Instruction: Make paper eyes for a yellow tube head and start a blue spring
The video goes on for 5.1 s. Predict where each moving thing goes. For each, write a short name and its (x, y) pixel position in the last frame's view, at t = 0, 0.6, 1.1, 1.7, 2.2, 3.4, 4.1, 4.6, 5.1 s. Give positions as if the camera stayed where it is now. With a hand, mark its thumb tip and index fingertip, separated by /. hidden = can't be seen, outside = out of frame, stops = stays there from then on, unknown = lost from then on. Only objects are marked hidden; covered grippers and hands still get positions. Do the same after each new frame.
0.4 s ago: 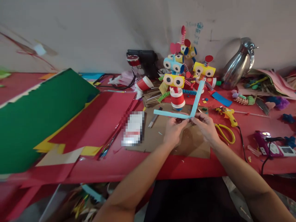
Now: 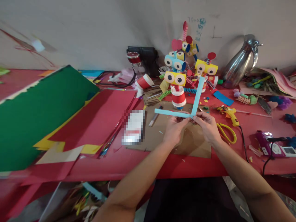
left hand: (193, 118)/(188, 115) (192, 119)/(190, 116) (194, 120)/(189, 118) (193, 120)/(188, 117) (192, 118)/(187, 116) (195, 120)/(191, 120) (195, 118)/(191, 121) (193, 121)/(191, 118) (195, 120)/(191, 122)
right hand: (192, 117)/(193, 119) (191, 117)/(194, 119) (189, 119)/(191, 121) (187, 121)/(187, 123) (190, 119)/(190, 119) (191, 117)/(195, 121) (191, 116)/(193, 121) (191, 117)/(193, 119) (190, 118)/(191, 119)

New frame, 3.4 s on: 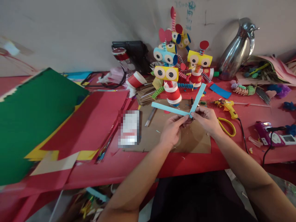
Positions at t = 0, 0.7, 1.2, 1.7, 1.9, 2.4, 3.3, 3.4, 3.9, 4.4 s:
right hand: (188, 113)/(192, 117) (187, 112)/(190, 117) (187, 113)/(189, 116) (186, 115)/(188, 115) (187, 114)/(186, 114) (187, 114)/(185, 116) (186, 113)/(188, 117) stops

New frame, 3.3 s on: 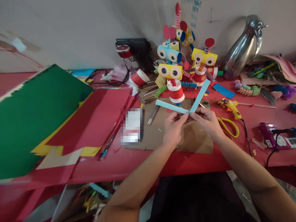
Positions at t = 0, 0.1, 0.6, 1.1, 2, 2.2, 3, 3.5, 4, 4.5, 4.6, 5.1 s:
right hand: (189, 113)/(191, 116) (189, 113)/(191, 117) (191, 111)/(191, 116) (190, 113)/(191, 117) (191, 113)/(191, 116) (191, 114)/(191, 117) (190, 116)/(188, 110) (189, 115)/(190, 115) (189, 115)/(192, 117) (189, 114)/(189, 117) stops

